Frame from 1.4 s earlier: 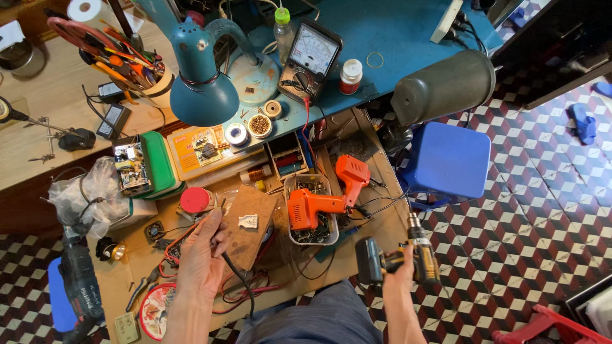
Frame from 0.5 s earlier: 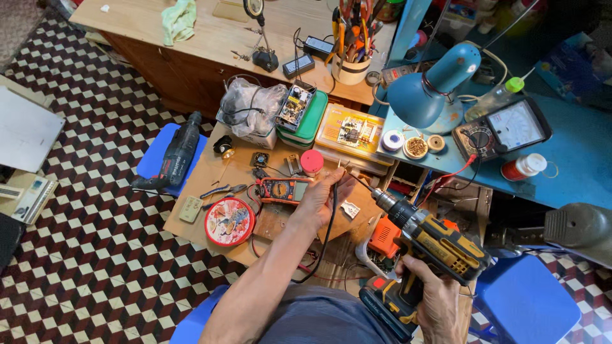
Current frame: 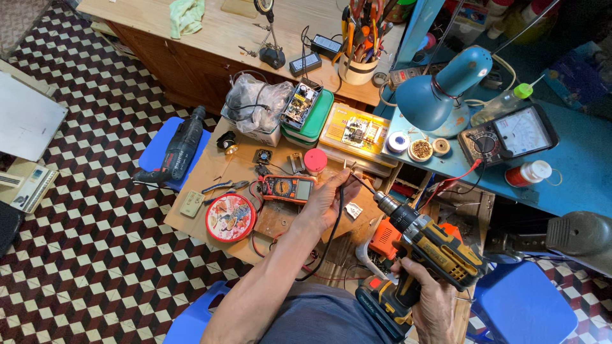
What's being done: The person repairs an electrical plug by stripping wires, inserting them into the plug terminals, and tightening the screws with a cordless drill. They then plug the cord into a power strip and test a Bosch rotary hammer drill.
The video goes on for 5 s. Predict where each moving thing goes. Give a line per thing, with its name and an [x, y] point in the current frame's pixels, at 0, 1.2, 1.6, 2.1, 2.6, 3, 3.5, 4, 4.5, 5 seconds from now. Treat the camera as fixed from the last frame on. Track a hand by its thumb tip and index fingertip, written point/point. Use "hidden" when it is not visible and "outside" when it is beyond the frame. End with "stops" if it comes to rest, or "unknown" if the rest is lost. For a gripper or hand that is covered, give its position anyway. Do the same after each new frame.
yellow and black cordless drill: [432, 253] [432, 257] [433, 259] [433, 263] [426, 262] [414, 265] outside outside [457, 331] [457, 331]
black power cord with two-pin plug insert: [343, 182] [347, 183] [348, 187] [352, 182] [354, 184] [354, 186] [360, 188] [349, 187] [348, 200] [285, 190]
left hand: [345, 171]/[350, 173] [350, 174]/[353, 174] [352, 176]/[358, 177] [356, 173]/[361, 177] [361, 171]/[364, 174] [361, 173]/[364, 176] [370, 171]/[370, 175] [353, 187]/[357, 181] [352, 197]/[354, 193] [290, 177]/[292, 178]
right hand: [407, 262]/[410, 249] [405, 262]/[407, 251] [406, 264]/[405, 254] [406, 273]/[412, 265] [397, 268]/[402, 256] [394, 273]/[404, 256] [469, 334]/[485, 317] outside/[462, 330] [431, 268]/[420, 271] [431, 274]/[423, 281]

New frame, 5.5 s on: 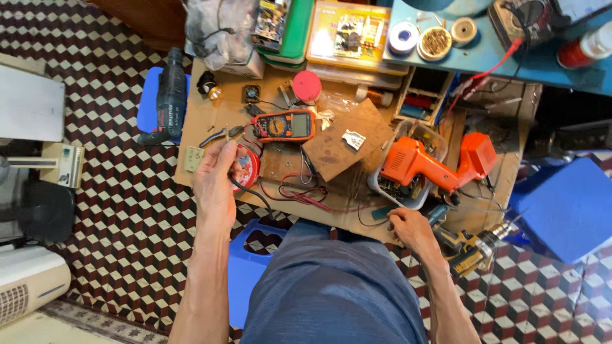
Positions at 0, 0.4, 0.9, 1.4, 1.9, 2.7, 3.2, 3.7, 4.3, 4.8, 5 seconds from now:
black power cord with two-pin plug insert: [231, 149] [60, 111] [242, 92] [351, 112] [359, 108] [351, 111] [348, 114] [398, 166] [311, 117] [288, 128] [286, 134]
orange soldering gun with vents: [415, 163] [415, 163] [415, 163] [415, 163] [434, 173] [491, 182] [453, 154] [444, 157] stops
left hand: [230, 146]/[233, 143] [42, 109]/[64, 113] [236, 81]/[243, 80] [362, 97]/[366, 101] [363, 98]/[366, 104] [360, 98]/[359, 103] [358, 101]/[357, 103] [400, 165]/[403, 170] [314, 116]/[322, 121] [287, 130]/[293, 133] [282, 131]/[290, 134]
right hand: [394, 216]/[389, 215] [371, 200]/[368, 200] [347, 200]/[348, 198] [493, 210]/[489, 211] [451, 183]/[467, 187] [534, 193]/[529, 200] [504, 150]/[529, 142] [419, 167]/[412, 163] [346, 86]/[346, 99] outside outside

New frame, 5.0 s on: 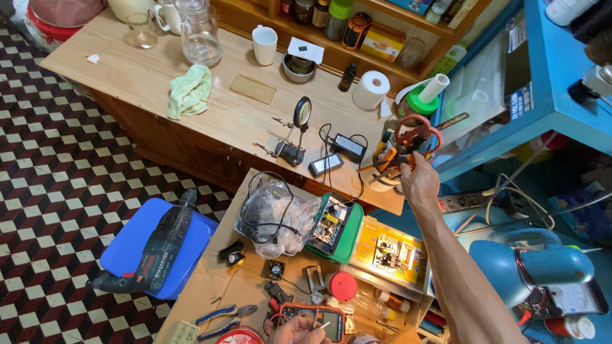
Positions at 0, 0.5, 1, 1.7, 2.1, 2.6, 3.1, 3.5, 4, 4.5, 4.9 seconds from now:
black power cord with two-pin plug insert: [317, 331] [308, 325] [383, 325] outside outside outside outside outside outside outside outside
left hand: [318, 330]/[317, 327] [313, 327]/[313, 326] [381, 310]/[390, 313] outside outside outside outside outside outside outside outside
right hand: [403, 163]/[413, 150] [417, 159]/[427, 155] outside outside outside outside outside outside outside outside outside

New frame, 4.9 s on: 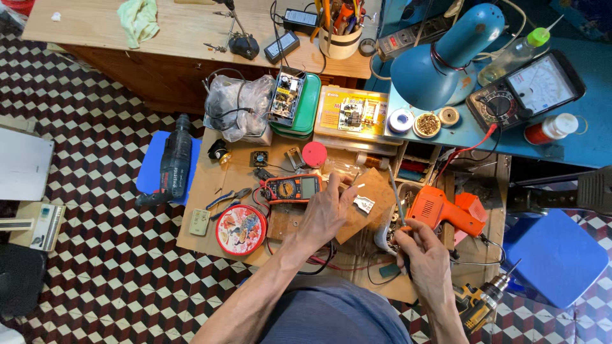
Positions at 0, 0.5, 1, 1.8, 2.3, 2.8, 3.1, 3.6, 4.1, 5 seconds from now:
black power cord with two-pin plug insert: [345, 193] [340, 185] [340, 187] [348, 195] [318, 202] [270, 187] [247, 166] [267, 167] [310, 243] [355, 224]
long screwdriver with black and orange handle: [402, 218] [377, 231] [378, 232] [375, 242] [410, 240] [406, 253] stops
left hand: [354, 189]/[345, 182] [340, 179]/[353, 188] [342, 181]/[352, 192] [348, 187]/[360, 192] [320, 207]/[328, 201] [264, 197]/[275, 190] [241, 176]/[253, 165] [254, 169]/[270, 169] [299, 241]/[304, 249] [338, 219]/[343, 221]
right hand: [399, 232]/[400, 222] [380, 251]/[382, 231] [378, 249]/[380, 226] [377, 258]/[380, 238] [408, 249]/[418, 234] [374, 217]/[375, 209] [370, 221]/[372, 218] [229, 266]/[239, 229] [314, 250]/[314, 245] [362, 226]/[357, 227]

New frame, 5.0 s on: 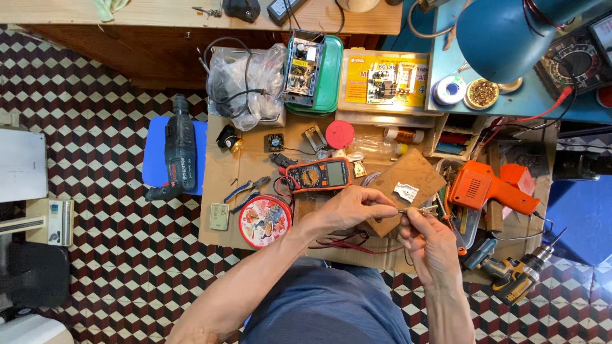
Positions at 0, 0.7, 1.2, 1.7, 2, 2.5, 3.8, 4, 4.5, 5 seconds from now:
black power cord with two-pin plug insert: [409, 211] [412, 191] [410, 189] [408, 190] [407, 192] stops
left hand: [392, 210]/[394, 208] [384, 185]/[383, 181] [389, 181]/[389, 177] [388, 183]/[387, 180] stops
right hand: [417, 212]/[409, 212] [431, 202]/[433, 196] [427, 192]/[425, 188] [424, 195]/[421, 193] [423, 198]/[420, 194] [421, 205]/[420, 204] [420, 206]/[422, 202] [421, 206]/[422, 203] [420, 204]/[418, 202] [419, 199]/[416, 198]

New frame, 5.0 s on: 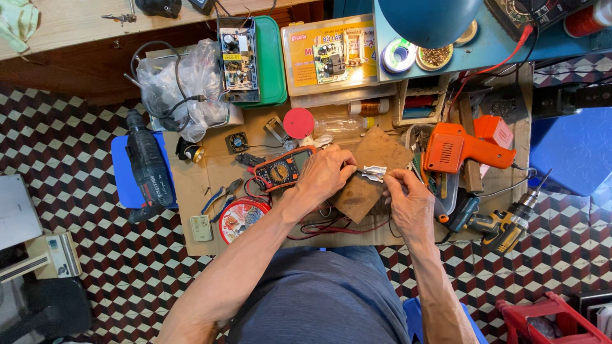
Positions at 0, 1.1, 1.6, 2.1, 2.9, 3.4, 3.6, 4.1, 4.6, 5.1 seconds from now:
left hand: [353, 169]/[352, 165] [353, 169]/[351, 165] [352, 168]/[351, 164] [353, 168]/[352, 164] [373, 172]/[361, 171] [372, 172]/[362, 161] stops

